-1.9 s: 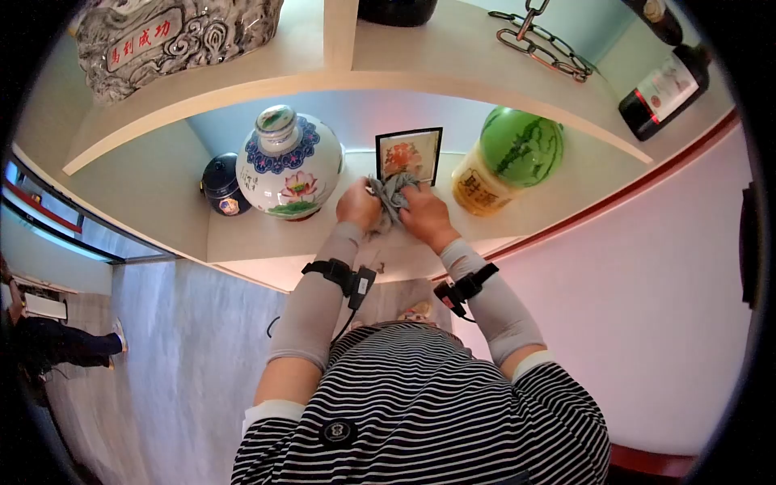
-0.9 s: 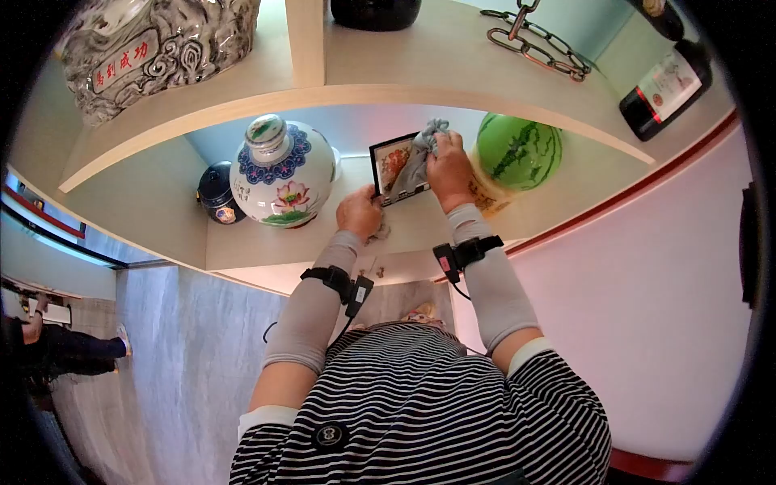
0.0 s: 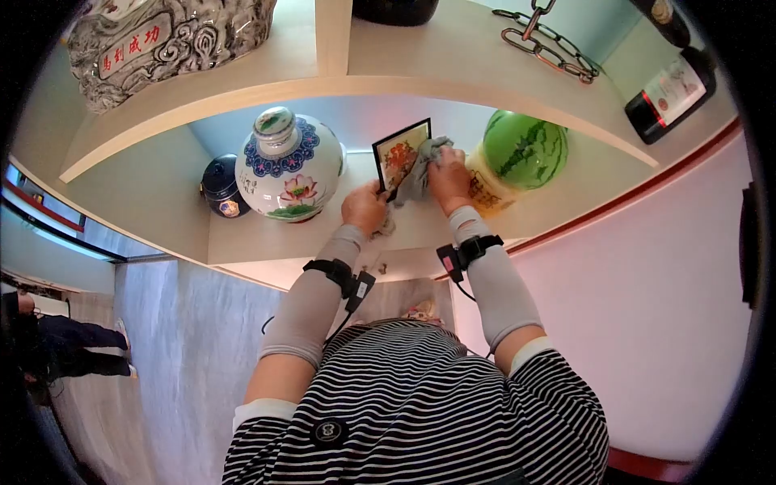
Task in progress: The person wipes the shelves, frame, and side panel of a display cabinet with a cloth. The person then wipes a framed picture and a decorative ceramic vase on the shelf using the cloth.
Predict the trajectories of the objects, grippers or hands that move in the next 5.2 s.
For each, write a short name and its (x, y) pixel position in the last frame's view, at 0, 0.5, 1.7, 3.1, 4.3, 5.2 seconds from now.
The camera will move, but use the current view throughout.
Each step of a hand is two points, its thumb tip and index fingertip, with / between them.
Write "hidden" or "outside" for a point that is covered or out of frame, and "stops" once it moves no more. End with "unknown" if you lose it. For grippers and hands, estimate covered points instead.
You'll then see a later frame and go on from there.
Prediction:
black-framed flower picture: (400, 156) (402, 153) (379, 200) (378, 201) (374, 213) (375, 211)
blue-grey cloth: (423, 166) (402, 184) (422, 168) (423, 163) (373, 131) (408, 154)
small beige cloth: (386, 227) (386, 226) (358, 257) (361, 257) (352, 263) (354, 262)
left hand: (384, 193)/(382, 187) (381, 196)/(380, 190) (352, 233)/(348, 229) (354, 233)/(346, 233) (345, 242)/(340, 237) (349, 241)/(342, 238)
right hand: (430, 165)/(437, 150) (409, 190)/(412, 175) (431, 171)/(431, 147) (426, 166)/(432, 169) (389, 140)/(383, 131) (425, 158)/(431, 151)

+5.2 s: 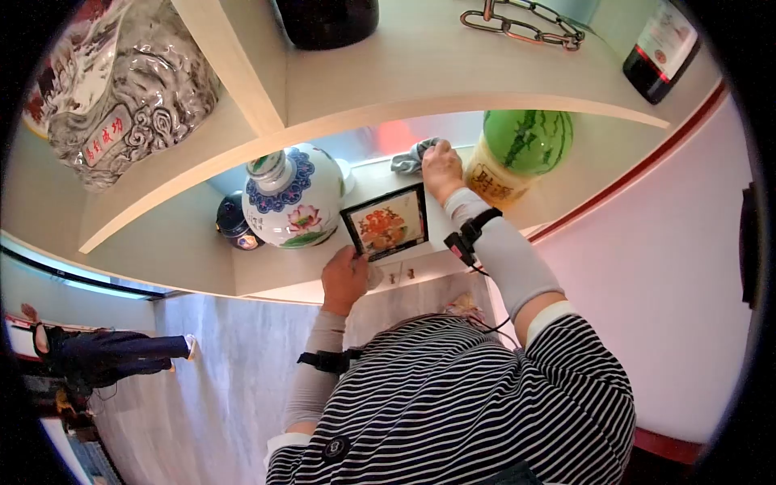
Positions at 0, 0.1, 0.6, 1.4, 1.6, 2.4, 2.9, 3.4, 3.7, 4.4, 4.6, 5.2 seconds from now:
black-framed flower picture: (387, 223) (386, 223) (387, 222) (389, 218) (388, 218) (393, 211) (402, 176) (395, 162) stops
blue-grey cloth: (412, 158) (413, 158) (434, 202) (438, 168) (431, 160) (469, 217) (474, 218) (466, 217) (463, 217) (428, 197) (442, 220) (454, 218)
small beige cloth: (373, 276) (375, 276) (375, 274) (376, 274) (375, 274) (377, 271) (386, 242) (381, 230) (380, 225) (381, 222) (387, 239) (391, 242)
left hand: (365, 257)/(358, 255) (365, 256)/(358, 254) (365, 257)/(359, 254) (368, 252)/(361, 252) (367, 252)/(361, 251) (373, 244)/(367, 243) (382, 208)/(378, 208) (377, 193)/(374, 192) (374, 188)/(370, 185) (373, 190)/(359, 187) (379, 211)/(371, 212) (383, 218)/(377, 218)
right hand: (430, 159)/(435, 151) (431, 156)/(435, 149) (444, 205)/(444, 203) (431, 195)/(426, 177) (433, 172)/(441, 157) (466, 243)/(464, 225) (469, 246)/(468, 226) (470, 243)/(467, 225) (467, 243)/(464, 224) (443, 211)/(437, 193) (455, 235)/(447, 219) (464, 229)/(459, 214)

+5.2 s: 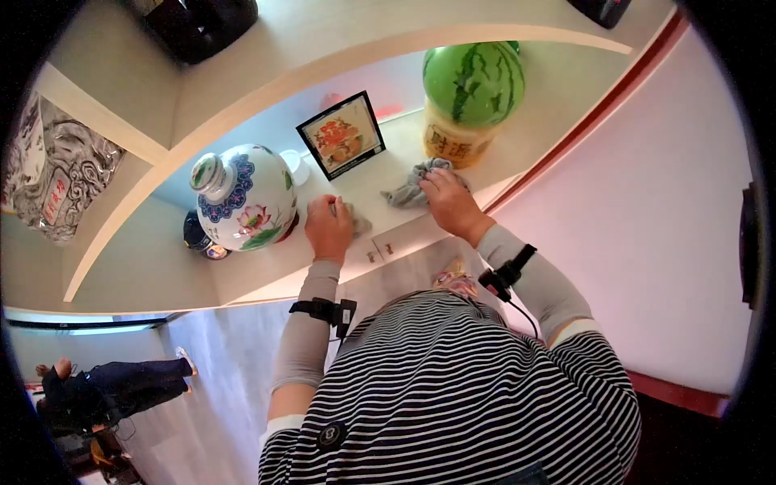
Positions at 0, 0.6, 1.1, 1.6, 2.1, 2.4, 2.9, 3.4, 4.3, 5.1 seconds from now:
blue-grey cloth: (415, 186) (422, 187) (411, 154) (395, 132) (431, 189) (496, 181) (490, 163) (491, 160) (504, 158) (501, 164)
small beige cloth: (358, 222) (359, 222) (362, 219) (363, 218) (362, 221) (360, 222) (430, 207) stops
left hand: (340, 200)/(334, 201) (339, 202)/(334, 202) (336, 201)/(331, 202) (336, 202)/(332, 204) (338, 202)/(335, 203) (343, 202)/(339, 201) (448, 178)/(420, 138) (457, 175)/(429, 132) (453, 169)/(425, 140) (451, 167)/(424, 140)
right hand: (428, 196)/(419, 180) (439, 200)/(435, 183) (418, 157)/(412, 141) (409, 145)/(410, 132) (453, 199)/(452, 193) (507, 172)/(505, 163) (500, 150)/(502, 140) (494, 124)/(486, 127) (504, 114)/(493, 120) (499, 122)/(495, 131)

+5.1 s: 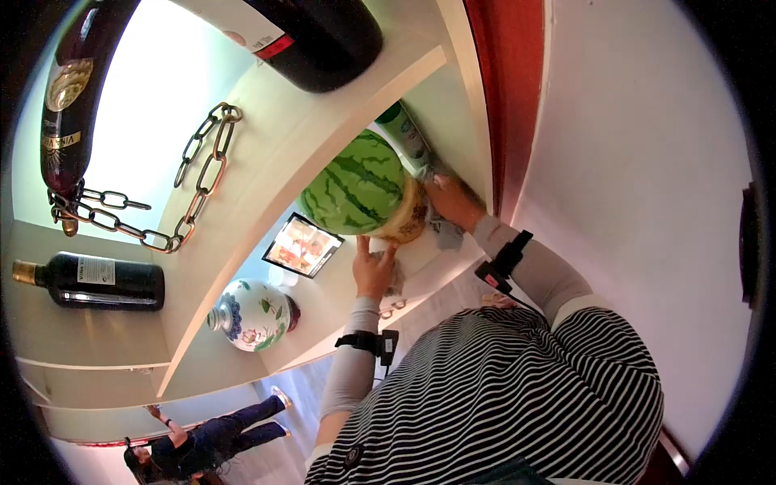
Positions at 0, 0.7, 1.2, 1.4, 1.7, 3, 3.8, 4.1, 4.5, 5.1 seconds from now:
blue-grey cloth: (441, 223) (436, 211) (444, 222) (450, 224) (439, 219) (446, 179) (436, 179) (416, 143) (444, 217) (370, 263)
small beige cloth: (395, 279) (395, 279) (395, 279) (395, 279) (395, 279) (374, 295) stops
left hand: (393, 245)/(363, 227) (395, 246)/(365, 226) (391, 246)/(358, 226) (391, 247)/(357, 226) (390, 249)/(358, 228) (356, 289)/(353, 284) stops
right hand: (422, 181)/(429, 187) (418, 178)/(423, 182) (424, 184)/(428, 185) (425, 189)/(434, 192) (435, 218)/(440, 213) (437, 198)/(438, 192) (435, 194)/(438, 186) (423, 169)/(419, 149) (445, 224)/(446, 214) (386, 277)/(381, 271)

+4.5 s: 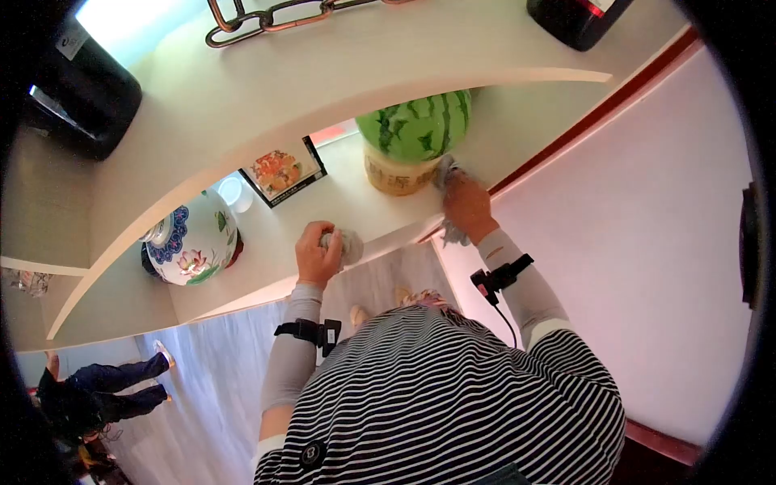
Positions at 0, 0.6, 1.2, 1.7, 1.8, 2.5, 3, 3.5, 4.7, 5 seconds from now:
blue-grey cloth: (449, 188) (368, 207) (429, 206) (436, 193) (444, 197) (444, 177) (449, 219) (480, 247) (372, 230) (360, 254)
small beige cloth: (348, 246) (348, 247) (349, 246) (349, 247) (349, 246) (350, 246) (347, 247) (348, 247) (280, 293) (271, 304)
left hand: (335, 232)/(331, 229) (337, 232)/(332, 229) (339, 233)/(334, 229) (339, 232)/(334, 229) (339, 232)/(334, 229) (338, 233)/(335, 230) (336, 233)/(332, 229) (338, 234)/(333, 230) (273, 282)/(268, 279) (267, 289)/(266, 284)
right hand: (449, 194)/(450, 186) (381, 227)/(377, 219) (440, 225)/(437, 214) (443, 205)/(442, 198) (449, 206)/(447, 198) (448, 199)/(446, 187) (446, 169)/(445, 164) (479, 226)/(478, 212) (373, 243)/(375, 233) (354, 243)/(356, 234)

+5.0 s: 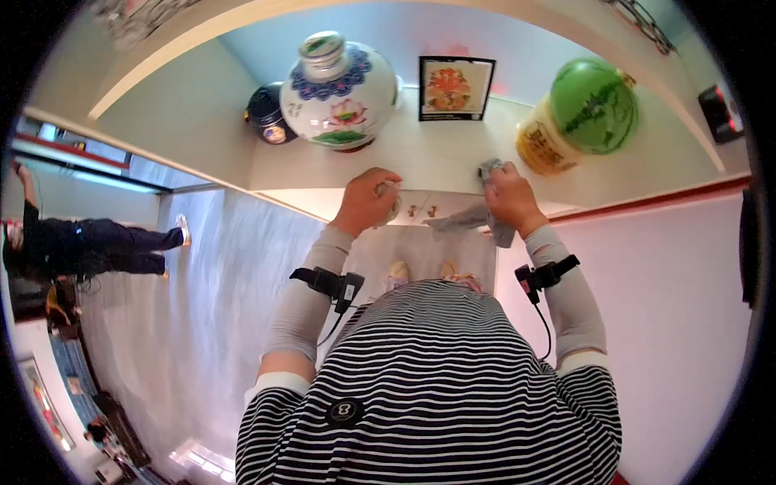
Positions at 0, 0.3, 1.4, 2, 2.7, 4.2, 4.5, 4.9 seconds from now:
blue-grey cloth: (489, 200) (494, 204) (496, 209) (485, 188) (358, 80) (368, 75) (377, 79) (339, 91)
small beige cloth: (388, 204) (316, 226) outside outside (252, 240) (318, 125) stops
left hand: (395, 187)/(394, 182) (344, 228)/(341, 202) outside outside (253, 200)/(236, 175) (318, 68)/(306, 52) (319, 69)/(300, 44) (320, 68)/(308, 43)
right hand: (489, 188)/(493, 181) (490, 181)/(494, 173) (489, 179)/(491, 171) (486, 158)/(487, 155) (342, 26)/(353, 14) (330, 19)/outside (358, 18)/(362, 1) (313, 44)/(326, 25)

